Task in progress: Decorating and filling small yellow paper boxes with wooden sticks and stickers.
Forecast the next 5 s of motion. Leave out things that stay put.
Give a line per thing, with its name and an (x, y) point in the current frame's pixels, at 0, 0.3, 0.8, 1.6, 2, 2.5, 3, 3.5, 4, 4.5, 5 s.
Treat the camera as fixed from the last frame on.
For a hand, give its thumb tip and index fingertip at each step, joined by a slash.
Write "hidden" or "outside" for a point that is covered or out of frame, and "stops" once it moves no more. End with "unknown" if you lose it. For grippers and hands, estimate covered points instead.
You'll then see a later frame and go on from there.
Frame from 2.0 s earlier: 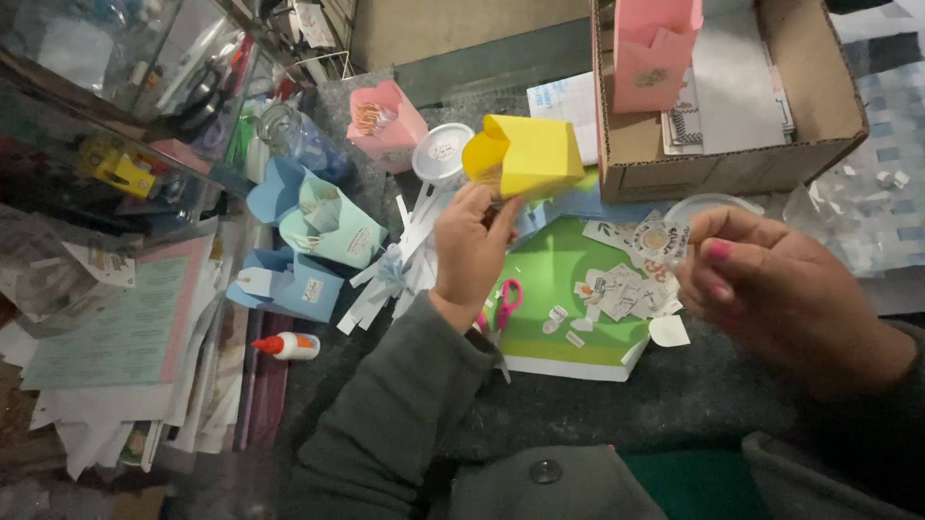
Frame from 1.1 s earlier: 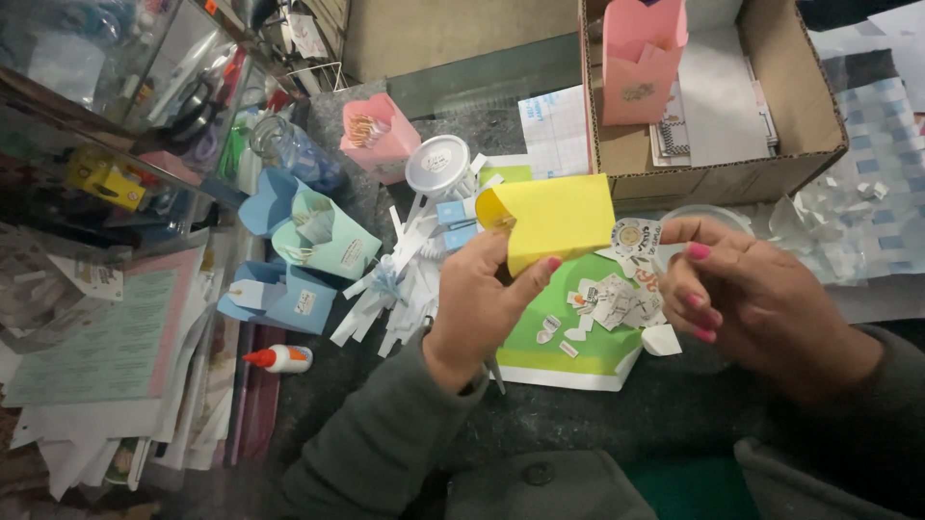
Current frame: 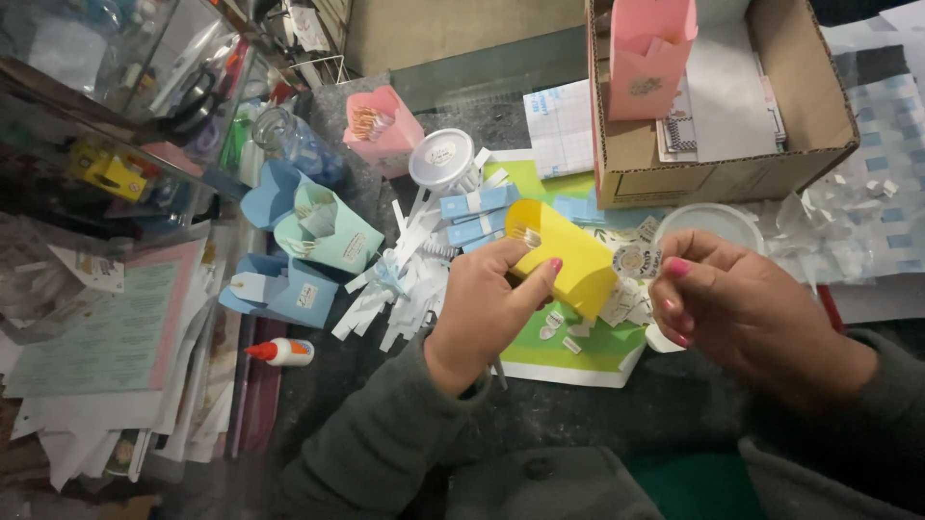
yellow paper box with wooden sticks: (565, 260) (583, 248) (589, 247) (594, 249) (596, 252) (596, 254) (593, 256) (587, 257) (587, 263) stops
white printed sticker with round motif: (637, 260) (613, 262) (605, 252) (596, 258) (599, 261) (596, 263) (590, 267) (608, 298) hidden hidden hidden
left hand: (557, 268)/(547, 277) (562, 280)/(570, 272) (557, 272)/(582, 270) (570, 274)/(588, 272) (574, 274)/(591, 268) (575, 273)/(589, 272) (572, 274)/(584, 279) (587, 309)/(576, 308) (590, 324)/(584, 315) (590, 330)/(577, 328) (591, 333)/(584, 335)
right hand: (675, 261)/(660, 267) (664, 270)/(634, 270) (676, 265)/(629, 258) (652, 274)/(614, 264) (653, 276)/(620, 265) (651, 280)/(617, 268) (652, 285)/(621, 268) (631, 304)/(640, 258) (633, 322)/(627, 247) (633, 325)/(622, 318) (643, 331)/(625, 322)

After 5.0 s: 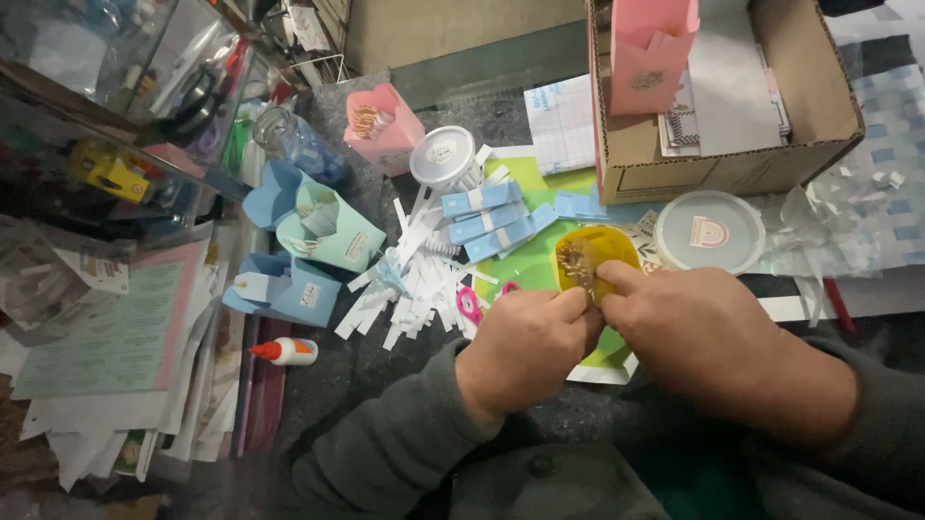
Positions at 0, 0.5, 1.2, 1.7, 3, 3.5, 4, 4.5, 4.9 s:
yellow paper box with wooden sticks: (596, 260) (585, 266) (584, 271) (588, 268) (560, 254) (571, 260) (575, 265) (572, 277) (557, 272)
white printed sticker with round motif: hidden hidden hidden hidden hidden (587, 281) (588, 279) (576, 287) (564, 272)
left hand: (593, 331)/(586, 333) (587, 326)/(579, 331) (598, 329)/(579, 333) (590, 330)/(586, 328) (572, 299)/(555, 288) (581, 298)/(578, 287) (564, 292)/(545, 275) (563, 285)/(578, 281) (548, 274)/(571, 264)
right hand: (646, 329)/(627, 320) (634, 327)/(621, 324) (642, 339)/(626, 332) (637, 322)/(629, 320) (632, 302)/(630, 216) (604, 319)/(629, 218) (605, 321)/(619, 227) (605, 324)/(606, 227) (572, 350)/(570, 246)

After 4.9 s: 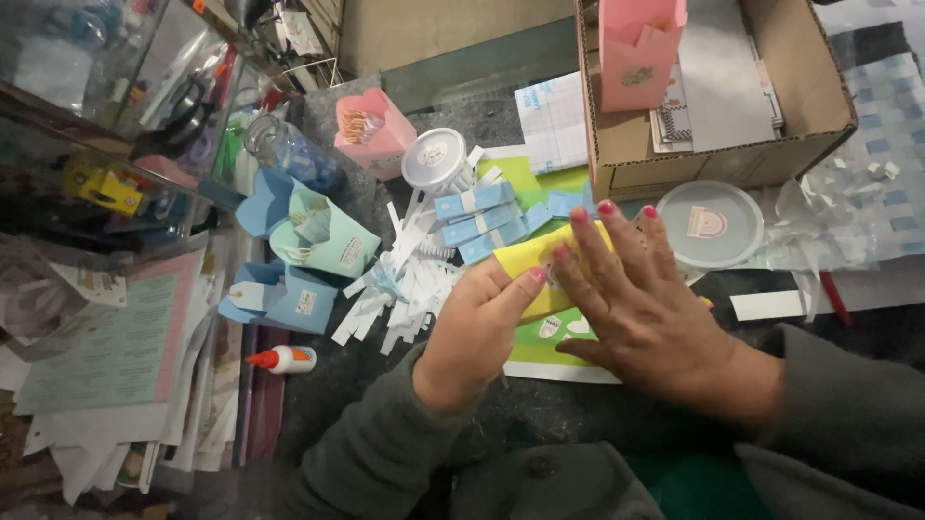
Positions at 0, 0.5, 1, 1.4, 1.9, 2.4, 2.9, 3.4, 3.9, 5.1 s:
yellow paper box with wooden sticks: (546, 272) (546, 270) (546, 268) (548, 271) (559, 269) (569, 270) (601, 281) (577, 246) (591, 292) (567, 259)
white printed sticker with round motif: (554, 272) (559, 266) (553, 264) (571, 260) (560, 270) (600, 269) hidden hidden hidden hidden
left hand: (538, 274)/(561, 263) (534, 270)/(561, 253) (533, 265)/(566, 249) (532, 283)/(548, 287) (535, 281)/(560, 267) (514, 282)/(545, 261) (598, 346)/(514, 194) (588, 315)/(565, 217) (585, 298)/(565, 230) (574, 315)/(546, 222)
right hand: (564, 350)/(557, 246) (568, 346)/(573, 232) (567, 342)/(566, 239) (558, 344)/(548, 247) (597, 316)/(605, 194) (604, 306)/(601, 217) (591, 292)/(603, 214) (573, 327)/(572, 271) (601, 305)/(592, 225) (603, 333)/(591, 232)

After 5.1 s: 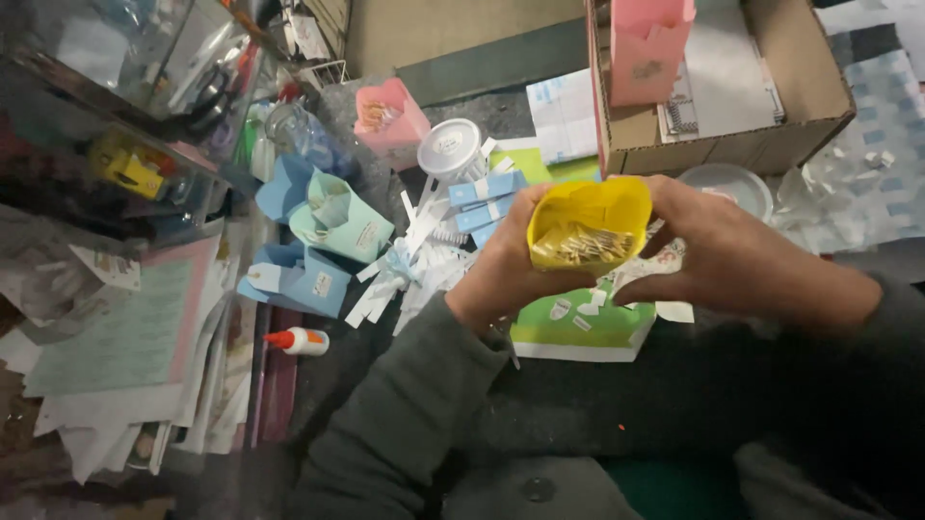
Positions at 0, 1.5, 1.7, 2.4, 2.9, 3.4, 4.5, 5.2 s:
yellow paper box with wooden sticks: (587, 228) (593, 259) (599, 251) (599, 230) (600, 239) (610, 289) (630, 338) (635, 350)
left hand: (593, 282)/(568, 193) (583, 325)/(604, 261) (594, 320)/(611, 243) (607, 284)/(581, 206) (607, 296)/(567, 206) (584, 352)/(622, 273) (572, 363)/(633, 325) (566, 372)/(620, 345)
right hand: (622, 297)/(611, 202) (665, 230)/(649, 228) (662, 245)/(642, 194) (664, 260)/(658, 176) (651, 288)/(656, 259) (723, 236)/(697, 221) (665, 310)/(602, 270) (660, 284)/(621, 280)

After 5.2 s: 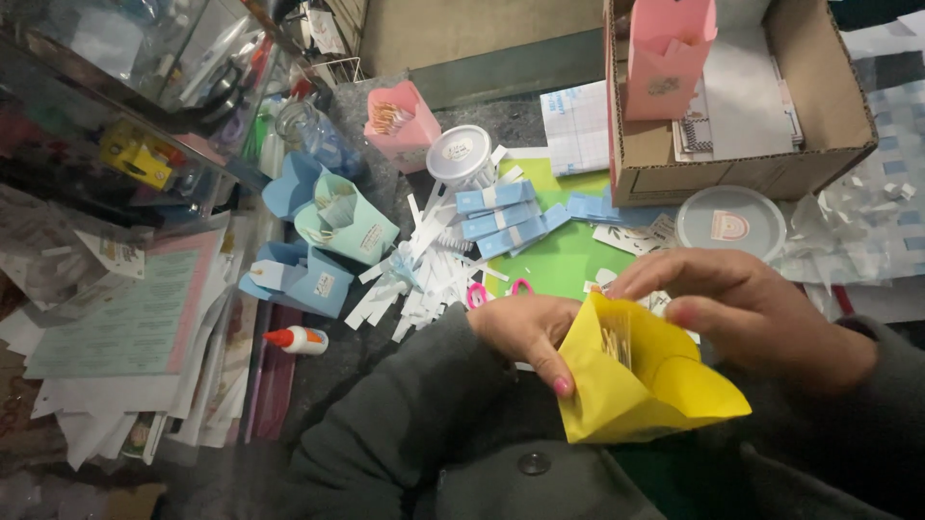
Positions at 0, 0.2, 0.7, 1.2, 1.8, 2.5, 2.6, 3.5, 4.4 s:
yellow paper box with wooden sticks: (639, 373) (632, 361) (626, 287) (621, 286) (608, 269) (588, 254) (588, 254) (566, 215) (581, 233)
white printed sticker with round motif: hidden hidden (621, 329) (608, 317) (594, 304) (574, 290) (576, 290) hidden hidden
left hand: (567, 390)/(623, 363) (551, 380)/(617, 350) (564, 360)/(611, 238) (611, 326)/(610, 241) (598, 325)/(606, 230) (570, 303)/(591, 261) (573, 303)/(597, 261) (566, 260)/(542, 202) (544, 282)/(519, 231)
right hand: (669, 309)/(629, 300) (706, 312)/(644, 268) (699, 311)/(683, 291) (692, 294)/(677, 258) (692, 256)/(689, 186) (616, 337)/(629, 228) (613, 335)/(628, 242) (656, 279)/(663, 265) (658, 341)/(653, 327)

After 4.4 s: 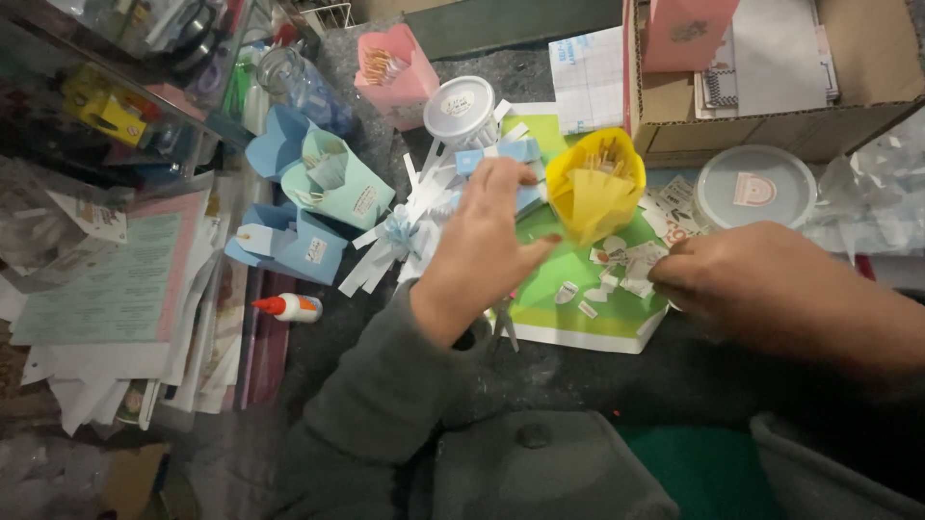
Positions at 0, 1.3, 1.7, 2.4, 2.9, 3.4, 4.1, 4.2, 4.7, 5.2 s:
yellow paper box with wooden sticks: (596, 186) (596, 186) (596, 186) (607, 196) (655, 210) (641, 184) (603, 209) stops
white printed sticker with round motif: hidden hidden hidden hidden (662, 262) (643, 226) hidden hidden hidden hidden
small white label sticker: (565, 293) hidden hidden hidden hidden hidden (627, 288) (628, 292) (637, 285) (636, 285)
left hand: (555, 239)/(530, 181) (562, 296)/(566, 287) (558, 302)/(562, 294) (577, 314)/(581, 306) (573, 319)/(573, 313) (568, 313)/(573, 306) (609, 297)/(608, 285) (614, 299)/(616, 289) (622, 314)/(630, 322) (621, 294)/(643, 299)
right hand: (675, 302)/(670, 288) (670, 301)/(677, 284) (658, 307)/(653, 282) (641, 255)/(634, 225) (719, 212)/(720, 203) (706, 212)/(700, 185) (650, 299)/(645, 283) (639, 306)/(638, 299) (660, 297)/(649, 266) (661, 316)/(648, 280)

